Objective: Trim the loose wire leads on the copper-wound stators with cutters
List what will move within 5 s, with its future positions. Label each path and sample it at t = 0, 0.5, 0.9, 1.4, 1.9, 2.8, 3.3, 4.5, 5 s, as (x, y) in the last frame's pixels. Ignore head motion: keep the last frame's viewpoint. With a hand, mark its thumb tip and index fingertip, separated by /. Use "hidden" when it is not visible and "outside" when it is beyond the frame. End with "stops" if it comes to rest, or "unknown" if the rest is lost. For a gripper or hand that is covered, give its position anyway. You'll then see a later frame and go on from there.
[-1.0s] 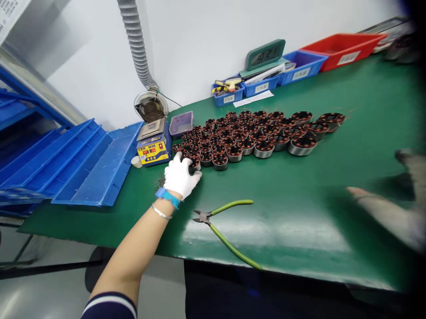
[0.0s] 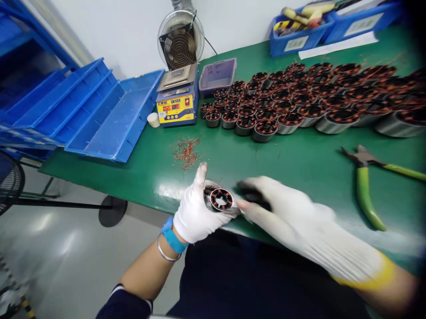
copper-wound stator: (220, 200) (218, 199) (219, 199) (220, 200) (221, 200) (226, 206) (234, 211) (260, 240) (261, 242)
left hand: (236, 210)/(201, 163) (241, 213)/(202, 162) (239, 214)/(203, 163) (242, 215)/(206, 164) (238, 213)/(214, 168) (241, 213)/(241, 198) (236, 211)/(240, 210) (267, 290)/(268, 264) unknown
right hand: (243, 198)/(243, 187) (240, 189)/(243, 193) (233, 186)/(236, 180) (244, 198)/(249, 203) (249, 197)/(238, 187) (249, 204)/(249, 212) (263, 204)/(253, 182) (288, 253)/(290, 279) unknown

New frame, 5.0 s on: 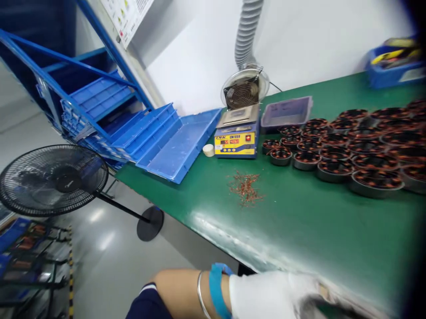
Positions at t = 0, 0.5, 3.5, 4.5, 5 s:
green-handled wire cutters: outside outside (373, 282) outside hidden
copper-wound stator: outside outside (294, 250) hidden hidden
copper-wound stator: (376, 183) (376, 183) (376, 183) (376, 183) (366, 203)

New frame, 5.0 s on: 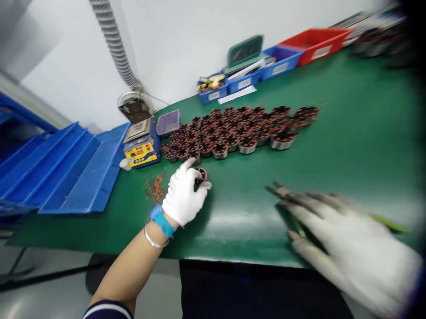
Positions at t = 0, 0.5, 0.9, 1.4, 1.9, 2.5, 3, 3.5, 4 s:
copper-wound stator: (199, 178) (187, 234) (186, 234) (180, 233) (177, 233) (190, 236) (189, 237) (190, 237) (184, 236)
left hand: (204, 184)/(200, 182) (210, 254)/(159, 206) (204, 234)/(165, 203) (207, 243)/(167, 202) (199, 237)/(169, 201) (199, 236)/(189, 216) (208, 238)/(187, 229) (207, 239)/(186, 228) (195, 240)/(187, 224)

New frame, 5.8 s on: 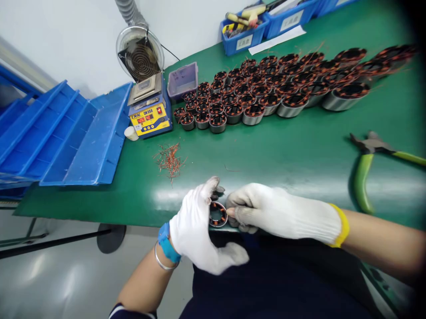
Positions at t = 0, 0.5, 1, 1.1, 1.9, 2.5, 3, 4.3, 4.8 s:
copper-wound stator: (217, 214) (233, 231) (246, 256) (241, 242) (237, 235) (168, 219) (196, 214) (218, 206) (210, 197)
left hand: (238, 246)/(218, 181) (247, 259)/(237, 222) unknown
right hand: (223, 217)/(243, 225) (256, 244)/(258, 257) (261, 267)/(291, 287) (262, 266)/(283, 284) (268, 242)/(265, 256) (208, 198)/(199, 169) (194, 178)/(191, 153) unknown

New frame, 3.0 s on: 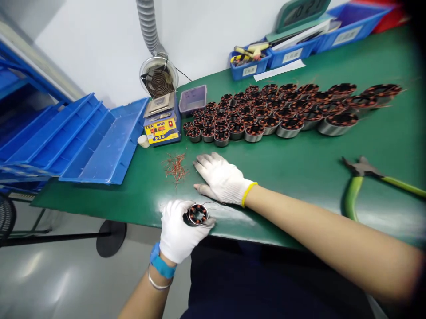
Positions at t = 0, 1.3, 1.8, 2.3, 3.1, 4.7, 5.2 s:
green-handled wire cutters: (365, 176) (365, 176) hidden hidden (224, 204) hidden hidden
copper-wound stator: (197, 215) (218, 212) (211, 203) (200, 198) (187, 203) outside outside
left hand: (208, 216)/(195, 208) (215, 208)/(217, 206) (212, 200)/(214, 205) (201, 196)/(205, 196) (194, 196)/(185, 185) (326, 244)/(298, 185) (323, 175)/(272, 147)

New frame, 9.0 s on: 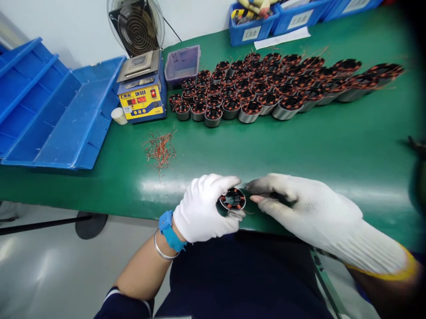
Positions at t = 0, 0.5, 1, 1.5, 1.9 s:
copper-wound stator: (232, 201) (226, 197) (222, 198) (225, 203) (225, 204)
left hand: (238, 210)/(238, 181) (234, 205)/(231, 183) (238, 206)/(231, 181) (247, 209)/(239, 197) (242, 207)/(237, 196)
right hand: (257, 193)/(246, 194) (278, 201)/(269, 195) (247, 200)/(237, 202) (260, 207)/(257, 214) (248, 200)/(245, 201)

